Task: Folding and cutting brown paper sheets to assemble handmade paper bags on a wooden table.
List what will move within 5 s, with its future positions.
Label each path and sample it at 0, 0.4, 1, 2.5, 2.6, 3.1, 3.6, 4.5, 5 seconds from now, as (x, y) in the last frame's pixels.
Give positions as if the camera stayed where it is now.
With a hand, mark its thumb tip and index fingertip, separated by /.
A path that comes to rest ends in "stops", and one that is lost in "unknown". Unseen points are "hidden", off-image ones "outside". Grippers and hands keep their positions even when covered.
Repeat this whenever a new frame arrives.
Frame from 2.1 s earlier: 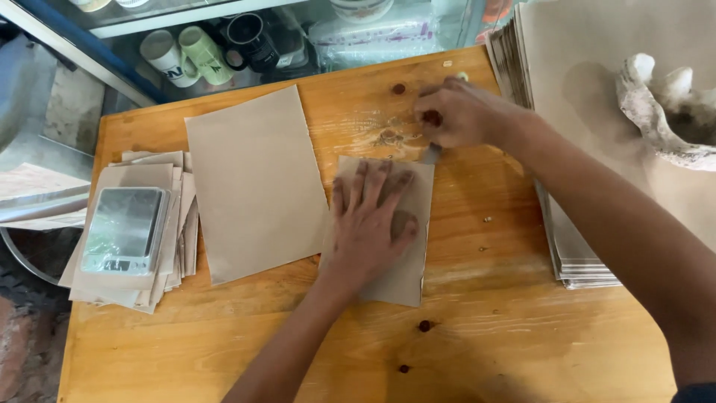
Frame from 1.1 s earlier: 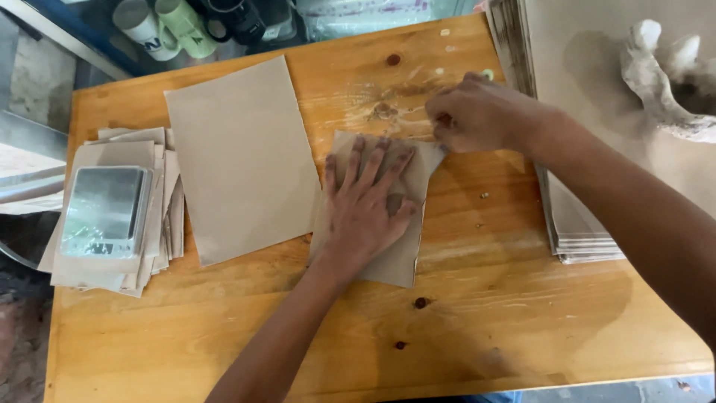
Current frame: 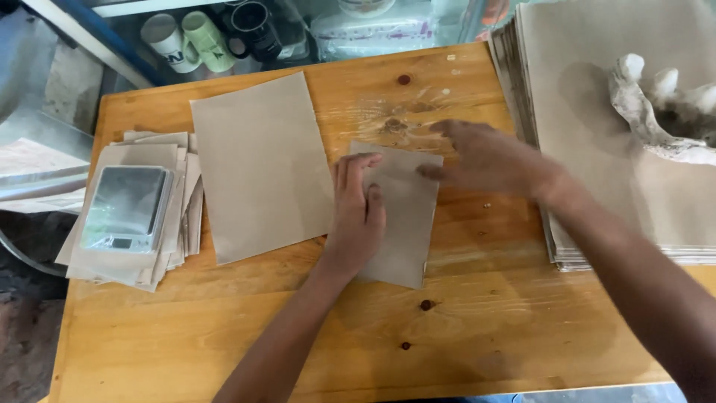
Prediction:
knife with pale green handle: (426, 168) (409, 166) (441, 138) (197, 220) (204, 210) (454, 122) (470, 178) stops
small folded brown paper: (389, 215) (385, 215) (386, 194) (146, 253) stops
brown paper sheet: (263, 168) (263, 168) (263, 168) (265, 158) (266, 160) (323, 195) (330, 197) (285, 247) (339, 223)
left hand: (372, 191)/(384, 161) (321, 175)/(319, 156) (365, 186)/(320, 132) (348, 181)/(350, 173) (351, 181)/(353, 173) (318, 225)/(325, 204) (306, 306)/(297, 262) (264, 245)/(281, 259) (259, 209)/(304, 209)
right hand: (418, 173)/(433, 130) (415, 197)/(433, 162) (419, 151)/(438, 153) (189, 225)/(216, 216) (203, 209)/(214, 210) (471, 158)/(463, 115) (416, 207)/(416, 194) (390, 144)/(365, 106) (393, 186)/(348, 151)

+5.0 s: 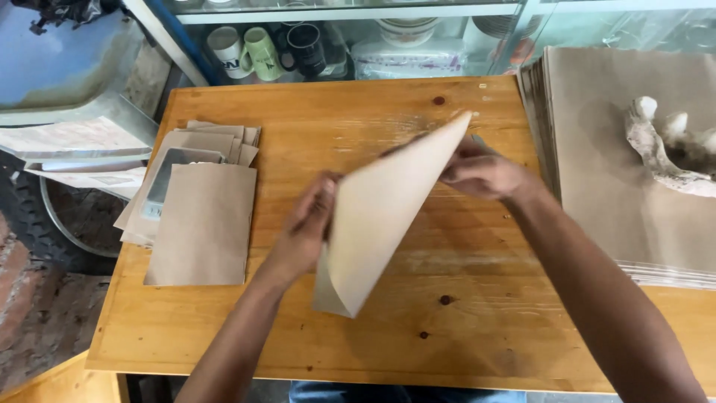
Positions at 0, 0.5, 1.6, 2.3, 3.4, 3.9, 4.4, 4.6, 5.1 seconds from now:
brown paper sheet: (380, 213) (446, 125) (420, 221) (415, 230) (402, 248) (397, 252) (412, 226) (414, 202) (430, 200)
left hand: (328, 183)/(359, 191) (380, 196)/(383, 165) (366, 198)/(355, 199) (369, 198)/(367, 181) (374, 200)/(367, 191) (380, 202)/(379, 190) (378, 193)/(380, 187) (376, 185)/(369, 179) (371, 173)/(370, 168)
right hand: (436, 181)/(401, 148) (544, 162)/(532, 138) (463, 196)/(465, 187) (456, 204)/(458, 188) (458, 247)/(469, 234) (451, 253)/(462, 244) (470, 215)/(472, 201) (483, 200)/(509, 179) (497, 185)/(502, 171)

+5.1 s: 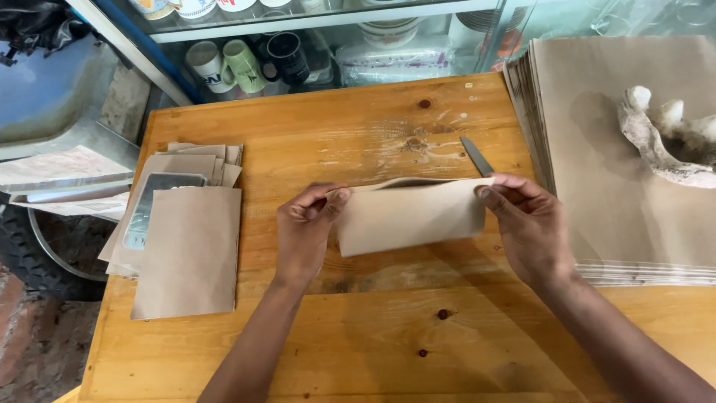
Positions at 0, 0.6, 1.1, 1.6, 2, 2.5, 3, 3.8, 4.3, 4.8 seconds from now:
brown paper sheet: (412, 216) (420, 216) (412, 216) (405, 217) (408, 220) (408, 216) (408, 217) (411, 234) (407, 241) (405, 249)
left hand: (349, 192)/(349, 185) (352, 197)/(349, 187) (335, 189)/(337, 180) (337, 193)/(337, 175) (339, 197)/(338, 189) (335, 199)/(336, 191) (331, 196)/(335, 192) (325, 211)/(326, 201) (328, 209)/(330, 201) (337, 217)/(337, 213)
right hand: (483, 192)/(487, 177) (497, 182)/(497, 176) (492, 183)/(489, 183) (478, 199)/(479, 189) (484, 195)/(481, 190) (487, 199)/(486, 189) (487, 197)/(487, 189) (505, 203)/(505, 186) (488, 201)/(485, 191) (461, 207)/(462, 202)

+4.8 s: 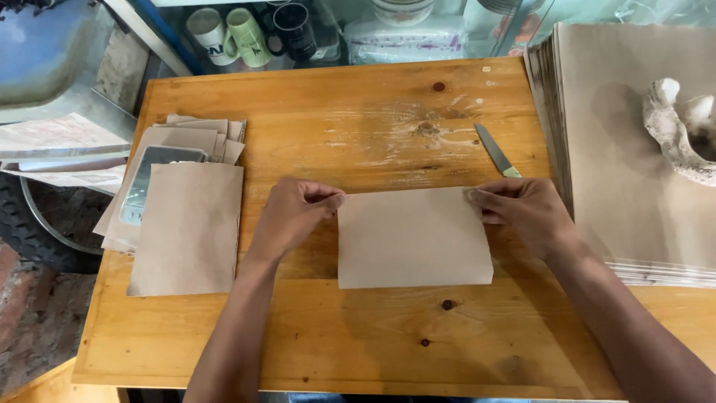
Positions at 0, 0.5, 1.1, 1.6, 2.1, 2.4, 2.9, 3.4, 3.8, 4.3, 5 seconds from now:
left hand: (344, 201)/(344, 196) (343, 198)/(346, 192) (347, 205)/(356, 206) (404, 230)/(367, 205) (392, 240)/(366, 209) (392, 239)/(365, 208) (391, 241)/(363, 210) (390, 240)/(362, 204) (400, 234)/(366, 194) (399, 245)/(412, 211) (403, 261)/(403, 219)
right hand: (473, 196)/(474, 192) (463, 196)/(465, 188) (458, 193)/(453, 186) (427, 243)/(440, 210) (401, 259)/(437, 211) (408, 263)/(439, 213) (489, 271)/(524, 228) (431, 311)/(450, 259) (438, 311)/(459, 256) stops

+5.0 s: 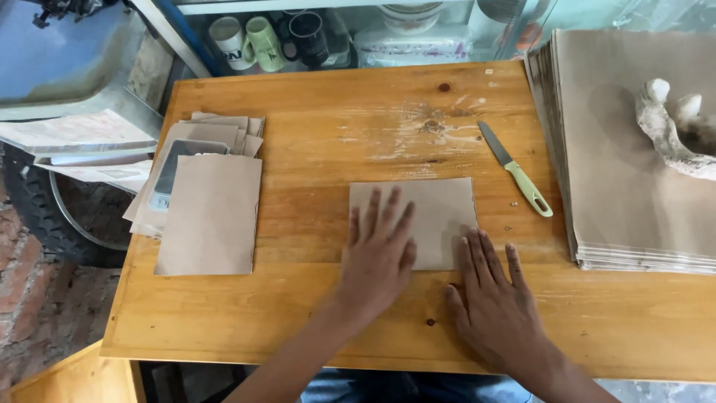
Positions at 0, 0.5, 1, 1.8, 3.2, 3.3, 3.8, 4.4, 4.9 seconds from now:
knife with pale green handle: (512, 167) (512, 167) (512, 167) (512, 167) (483, 224) (476, 251) (466, 265) (446, 249) (449, 244)
brown paper sheet: (413, 224) (414, 224) (411, 222) (413, 220) (385, 172) (386, 172) (386, 170) stops
left hand: (414, 242)/(414, 204) (417, 254)/(390, 203) (375, 260)/(357, 214) (374, 257)/(355, 215) (412, 230)/(395, 193) (411, 220)/(400, 182) (408, 222)/(400, 182) (401, 196)/(395, 162) (413, 201)/(417, 166)
right hand: (448, 289)/(461, 240) (420, 245)/(440, 200) (439, 232)/(449, 197) (392, 255)/(399, 201) (490, 244)/(481, 223) (488, 274)/(474, 245) (476, 291)/(465, 264) (454, 271)/(445, 247) (456, 268)/(446, 243)

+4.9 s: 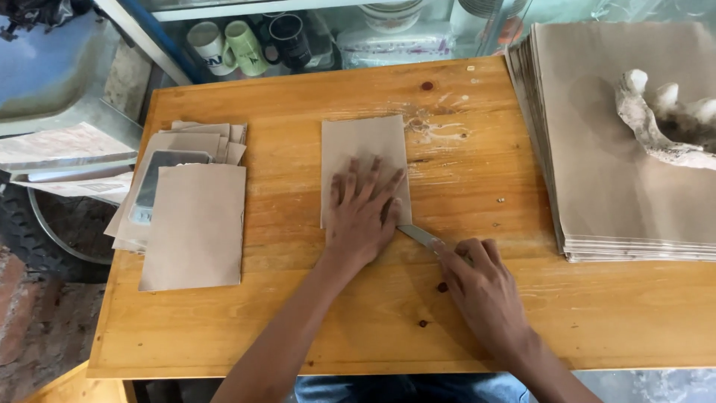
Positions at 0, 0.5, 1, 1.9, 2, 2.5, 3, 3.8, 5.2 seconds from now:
knife with pale green handle: (436, 244) (454, 241) (456, 238) (442, 229) (454, 225) (454, 221) (456, 215) (452, 207) (456, 189)
right hand: (445, 268)/(434, 244) (463, 260)/(453, 241) (465, 256)/(455, 237) (445, 242)/(441, 230) (457, 244)/(456, 227) (460, 236)/(457, 220) (460, 230)/(456, 216) (456, 220)/(451, 208) (457, 201)/(453, 185)

